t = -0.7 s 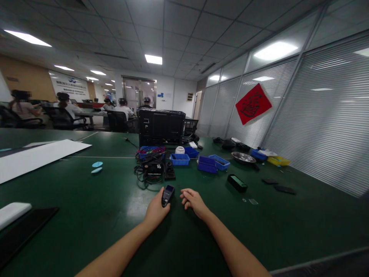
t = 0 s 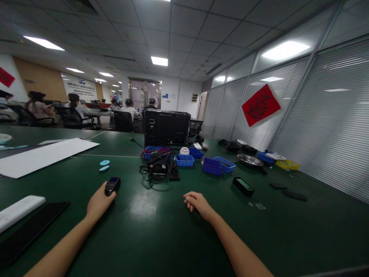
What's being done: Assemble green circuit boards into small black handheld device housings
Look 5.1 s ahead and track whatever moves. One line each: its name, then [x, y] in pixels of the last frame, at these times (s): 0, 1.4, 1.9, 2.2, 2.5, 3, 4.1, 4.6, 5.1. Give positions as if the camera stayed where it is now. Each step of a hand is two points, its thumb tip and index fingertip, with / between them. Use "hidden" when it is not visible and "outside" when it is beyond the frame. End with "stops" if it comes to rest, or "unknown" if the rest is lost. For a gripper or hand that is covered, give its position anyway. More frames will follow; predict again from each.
black handheld device housing: [112, 186] [108, 190] [118, 189] [133, 193] [151, 194] [188, 192] [210, 187] [207, 185] [205, 178]
left hand: [116, 190]/[108, 181] [102, 186]/[102, 183] [114, 188]/[114, 183] [131, 192]/[131, 186] [148, 195]/[147, 188] [183, 202]/[182, 194] [176, 201]/[176, 196] stops

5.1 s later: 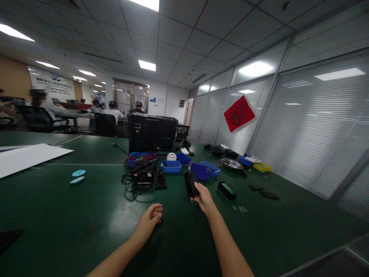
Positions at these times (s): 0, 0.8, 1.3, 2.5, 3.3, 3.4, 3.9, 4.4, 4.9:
black handheld device housing: [191, 185] [170, 216] [169, 215] [168, 215] [167, 218] [167, 218] [168, 218] [169, 215] [163, 216]
green circuit board with screen: [193, 202] [191, 191] [192, 191] [186, 200] [172, 208] [172, 208] [171, 210] [169, 212] [163, 213]
left hand: [162, 213]/[162, 206] [163, 224]/[167, 206] [162, 224]/[166, 205] [161, 224]/[162, 207] [161, 225]/[162, 209] [161, 224]/[162, 208] [161, 225]/[162, 208] [161, 223]/[162, 206] [161, 210]/[158, 202]
right hand: [194, 183]/[191, 184] [192, 187]/[190, 194] [191, 196]/[195, 195] [190, 206]/[191, 198] [177, 215]/[173, 203] [177, 215]/[173, 203] [177, 218]/[173, 205] [175, 216]/[173, 204] [169, 214]/[165, 209]

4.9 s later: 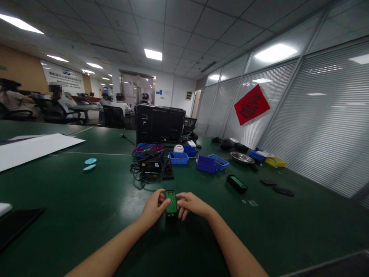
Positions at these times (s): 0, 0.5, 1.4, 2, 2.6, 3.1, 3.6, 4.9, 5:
black handheld device housing: [171, 205] [168, 201] [160, 195] [145, 198] [139, 197] [106, 191] [83, 184] [147, 192] [154, 192]
left hand: [168, 200]/[166, 192] [167, 211]/[167, 190] [160, 203]/[158, 187] [143, 198]/[138, 188] [141, 203]/[134, 187] [108, 196]/[98, 183] [91, 183]/[65, 178] [147, 200]/[143, 190] [155, 200]/[151, 190]
right hand: [177, 204]/[172, 199] [179, 202]/[175, 196] [182, 197]/[179, 194] stops

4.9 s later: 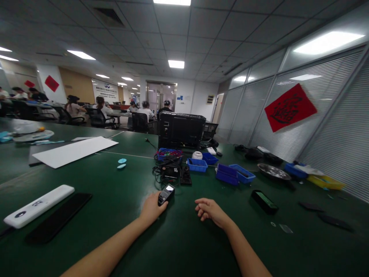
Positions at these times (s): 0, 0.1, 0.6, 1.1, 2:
black handheld device housing: [166, 195] [173, 197] [201, 201] [211, 196] [209, 196]
left hand: [166, 203]/[163, 193] [173, 204]/[170, 193] [199, 218]/[199, 199] [192, 210]/[197, 207] [191, 208]/[191, 191]
right hand: [198, 205]/[196, 202] [198, 205]/[196, 203] [204, 197]/[204, 193] [213, 202]/[216, 198] [215, 192]/[213, 195]

